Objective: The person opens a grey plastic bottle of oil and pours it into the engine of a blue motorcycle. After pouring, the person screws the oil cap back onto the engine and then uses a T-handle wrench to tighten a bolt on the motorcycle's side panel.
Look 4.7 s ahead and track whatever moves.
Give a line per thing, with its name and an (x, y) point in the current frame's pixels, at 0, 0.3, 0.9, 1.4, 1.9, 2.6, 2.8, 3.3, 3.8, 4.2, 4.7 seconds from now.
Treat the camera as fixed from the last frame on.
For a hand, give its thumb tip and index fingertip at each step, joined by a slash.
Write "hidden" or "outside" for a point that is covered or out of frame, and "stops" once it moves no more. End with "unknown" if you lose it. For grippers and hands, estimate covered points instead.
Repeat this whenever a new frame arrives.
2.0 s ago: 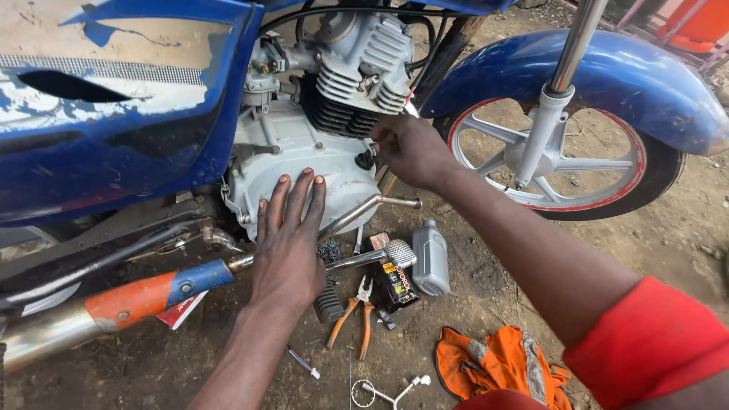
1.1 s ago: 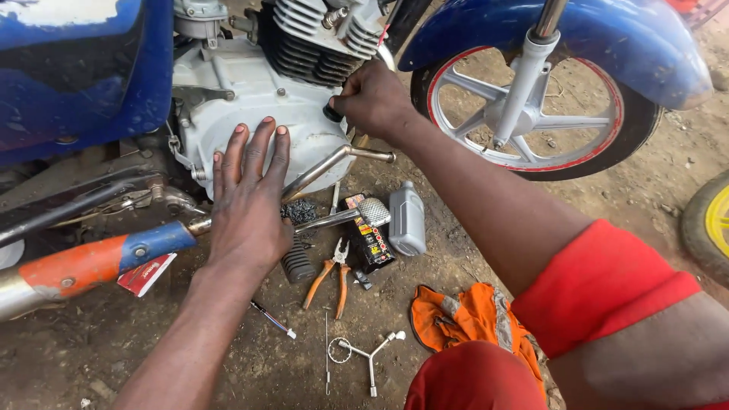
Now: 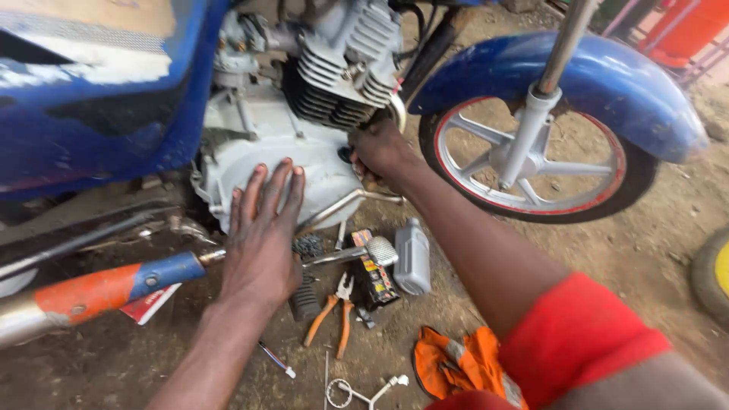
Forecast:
left hand: (292, 257)/(300, 172) (288, 256)/(299, 172) (292, 256)/(299, 175) (285, 258)/(300, 173) (285, 259)/(299, 177) (268, 257)/(304, 176) (263, 258)/(303, 176) (263, 257)/(304, 176) (276, 234)/(303, 176) (278, 233)/(302, 170) (302, 232)/(299, 176)
right hand: (348, 136)/(350, 155) (359, 152)/(353, 146) (353, 140)/(357, 151) (353, 160)/(352, 145) (348, 164)/(346, 146) (354, 165)/(359, 147) (353, 166)/(362, 147) (363, 150)/(356, 148) (364, 152)/(352, 147) (416, 147)/(406, 135) (420, 255)/(412, 246)

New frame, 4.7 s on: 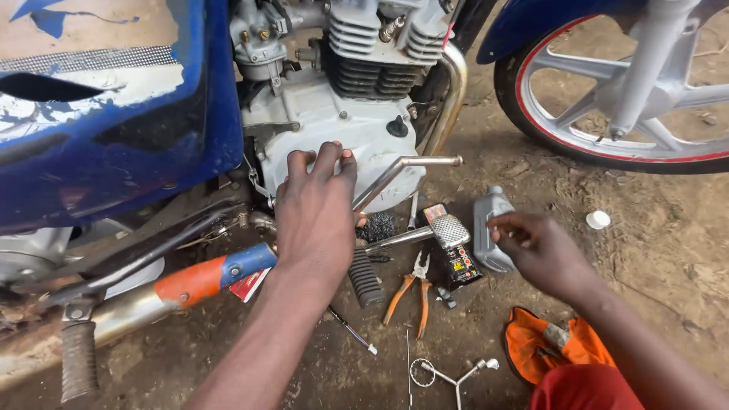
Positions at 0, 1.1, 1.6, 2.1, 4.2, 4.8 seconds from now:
silver three-way socket wrench: (457, 383) hidden hidden hidden hidden (204, 240)
left hand: (358, 224)/(347, 167) (381, 201)/(365, 145) (389, 191)/(372, 142) (344, 224)/(358, 143) (205, 213)/(209, 209) (183, 235)/(211, 222)
right hand: (498, 237)/(488, 228) (434, 194)/(426, 192) (457, 203)/(449, 199) (473, 182)/(460, 176) (306, 398)/(308, 389) (206, 225)/(217, 230)

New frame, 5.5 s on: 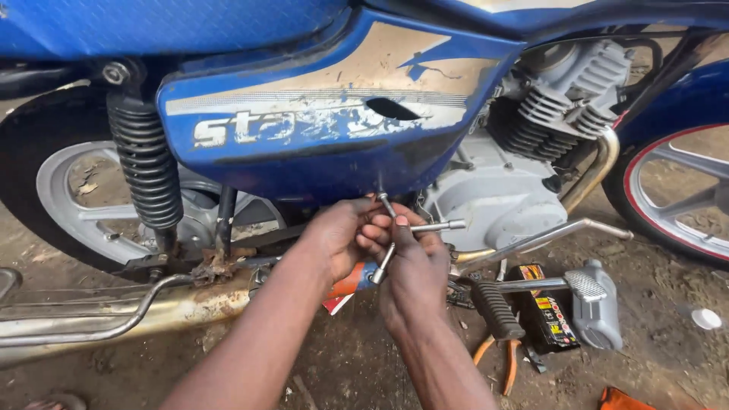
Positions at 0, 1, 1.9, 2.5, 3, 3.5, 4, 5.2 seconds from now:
silver three-way socket wrench: (401, 230) (409, 245) (396, 224) (388, 226) (386, 229) (391, 223) (391, 221) (387, 231)
left hand: (377, 197)/(397, 208) (377, 222)/(383, 217) (376, 195)/(385, 200) (378, 198)/(389, 195) (379, 203)/(381, 196) (385, 194)/(392, 192) (384, 198)/(396, 192) (387, 198)/(394, 198)
right hand: (398, 217)/(387, 208) (404, 233)/(394, 226) (390, 201)/(387, 199) (396, 224)/(378, 245) (397, 249)/(399, 242) (401, 235)/(396, 227) (383, 206)/(374, 225) (399, 255)/(393, 221)

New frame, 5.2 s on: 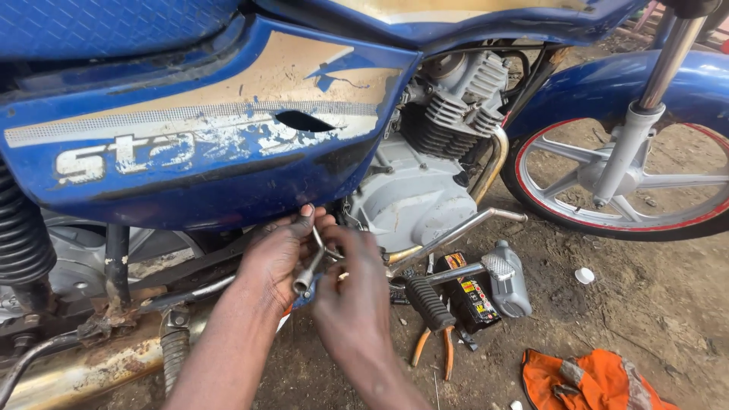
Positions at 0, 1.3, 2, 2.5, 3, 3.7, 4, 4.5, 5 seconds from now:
silver three-way socket wrench: (320, 249) (313, 249) (319, 239) (314, 244) (327, 245) (332, 249) (354, 259) (352, 241) (356, 361)
left hand: (316, 214)/(324, 213) (311, 211)/(326, 219) (308, 215)/(319, 218) (306, 216)/(316, 211) (304, 213)/(318, 213) (303, 213)/(311, 206) (303, 210)/(312, 204) (297, 207)/(306, 210) (309, 239)/(306, 220)
right hand: (336, 273)/(326, 238) (337, 263)/(318, 248) (313, 262)/(296, 292) (353, 265)/(331, 245) (327, 247)/(312, 284) (338, 288)/(319, 251) (351, 264)/(341, 258) (351, 238)/(339, 237) (357, 352)/(353, 358)

